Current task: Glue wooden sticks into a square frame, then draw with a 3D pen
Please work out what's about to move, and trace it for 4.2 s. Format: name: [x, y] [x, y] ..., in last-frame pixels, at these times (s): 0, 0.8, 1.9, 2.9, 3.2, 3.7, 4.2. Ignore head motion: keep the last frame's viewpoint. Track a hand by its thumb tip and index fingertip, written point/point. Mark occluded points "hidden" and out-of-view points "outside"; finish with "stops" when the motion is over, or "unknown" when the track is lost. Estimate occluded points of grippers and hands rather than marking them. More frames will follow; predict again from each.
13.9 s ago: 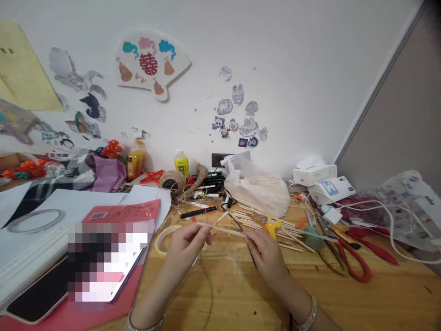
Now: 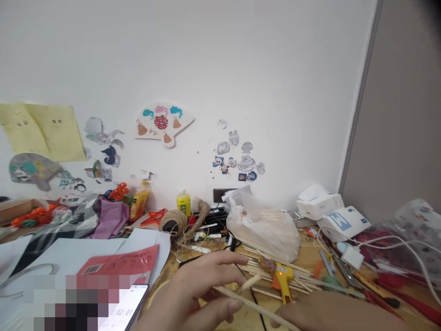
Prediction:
long wooden stick: [256, 308] outside outside [261, 301] [257, 287] [256, 279] [254, 276]
long wooden stick: [247, 286] [266, 312] [265, 316] [247, 275] [244, 271] [240, 268] [243, 269]
left hand: [240, 300]/[252, 288] [260, 330]/[275, 318] outside/[266, 316] [240, 289]/[250, 278] [244, 281]/[248, 271] [239, 274]/[246, 265] [243, 277]/[244, 309]
right hand: outside [272, 329]/[272, 326] [267, 266]/[272, 290] outside/[264, 296] [283, 306]/[263, 297] [289, 286]/[261, 280] [295, 291]/[269, 272]

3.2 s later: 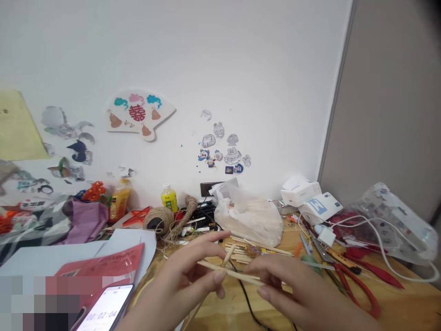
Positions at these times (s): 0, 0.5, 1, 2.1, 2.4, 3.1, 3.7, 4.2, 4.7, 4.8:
long wooden stick: [238, 275] [237, 268] [234, 266] [234, 255] [236, 250] [238, 260] [215, 224] [202, 216] [211, 219] [217, 224]
long wooden stick: [225, 261] [220, 259] [224, 259] [224, 255] [221, 251] [217, 280] [186, 262] [178, 255] [182, 264] [184, 264]
left hand: [224, 271]/[229, 261] [220, 265]/[227, 255] [224, 267]/[224, 297] [227, 263]/[218, 292] [231, 252]/[230, 265] [230, 263]/[224, 263] [190, 235]/[187, 234] [181, 225]/[175, 226] [187, 226]/[182, 229] [192, 230]/[188, 232]
right hand: [262, 288]/[244, 283] [267, 270]/[242, 267] [271, 274]/[248, 260] [270, 266]/[249, 264] [260, 266]/[245, 258] [255, 262]/[243, 264] [282, 221]/[279, 203] [255, 265]/[263, 269] [259, 243]/[267, 253] [263, 226]/[264, 235]

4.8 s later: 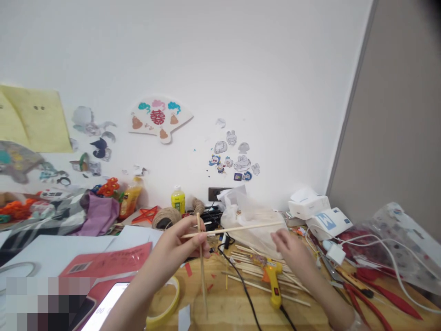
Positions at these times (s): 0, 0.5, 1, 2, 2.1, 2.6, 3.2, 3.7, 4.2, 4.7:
long wooden stick: [233, 229] [254, 245] [258, 245] [262, 246] [262, 248] [263, 255] [263, 267] [262, 253] [267, 245] [268, 245]
long wooden stick: [202, 265] [212, 272] [213, 270] [220, 243] [220, 243] [218, 256] [214, 262] [215, 246] [215, 236] [213, 234]
left hand: [210, 232]/[204, 234] [223, 245]/[218, 249] [220, 249]/[219, 257] [226, 255]/[227, 262] [225, 254]/[226, 263] [219, 254]/[229, 253] [217, 263]/[227, 256] [215, 259]/[219, 253] [213, 245]/[215, 240] [210, 241]/[210, 237]
right hand: [273, 236]/[273, 245] [292, 237]/[288, 241] [293, 237]/[293, 239] [311, 243]/[304, 238] [313, 245]/[305, 239] [318, 253]/[310, 245] [319, 257]/[314, 251] [315, 249]/[310, 246] [309, 246]/[306, 246] [308, 250]/[304, 252]

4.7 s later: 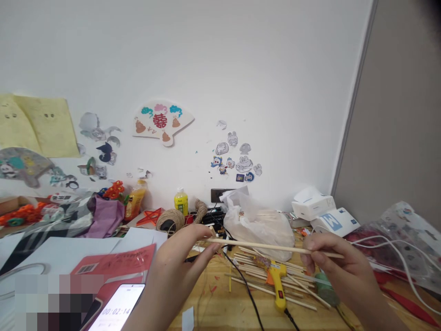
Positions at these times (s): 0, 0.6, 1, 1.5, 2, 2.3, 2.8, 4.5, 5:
long wooden stick: [270, 246] [267, 251] [268, 248] [267, 253] [266, 257] [269, 255] [273, 249] outside [222, 319]
long wooden stick: [214, 235] [216, 255] [216, 262] [218, 261] [216, 261] [217, 264] [220, 256] [207, 283] [183, 251]
left hand: [212, 243]/[211, 238] [215, 247]/[212, 248] [220, 246]/[215, 240] [220, 253]/[219, 255] [219, 271]/[217, 261] [218, 260]/[217, 257] [229, 253]/[235, 264] [223, 251]/[219, 260] [201, 233]/[201, 243]
right hand: [311, 252]/[307, 254] [312, 252]/[307, 252] [317, 251]/[312, 251] [319, 250]/[315, 251] [320, 253]/[316, 254] [321, 254]/[316, 254] [326, 246]/[323, 248] unknown

